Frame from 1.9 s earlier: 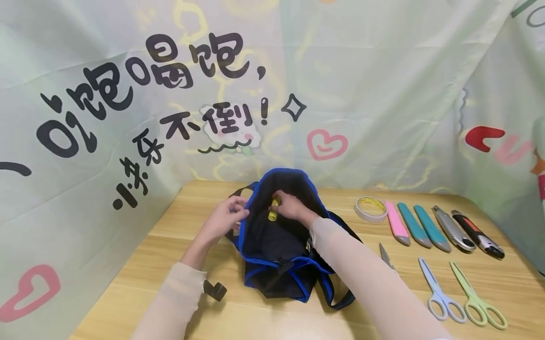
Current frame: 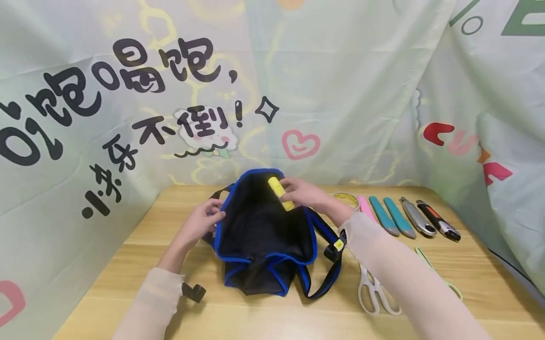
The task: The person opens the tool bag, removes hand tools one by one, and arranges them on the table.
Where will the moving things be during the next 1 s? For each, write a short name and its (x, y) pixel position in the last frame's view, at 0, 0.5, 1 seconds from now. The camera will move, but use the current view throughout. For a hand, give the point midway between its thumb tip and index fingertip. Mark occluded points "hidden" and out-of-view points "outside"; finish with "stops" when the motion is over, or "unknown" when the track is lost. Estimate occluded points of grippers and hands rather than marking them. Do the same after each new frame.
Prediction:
yellow glue stick: (281, 194) (321, 192) (368, 198)
right hand: (283, 192) (323, 190) (367, 195)

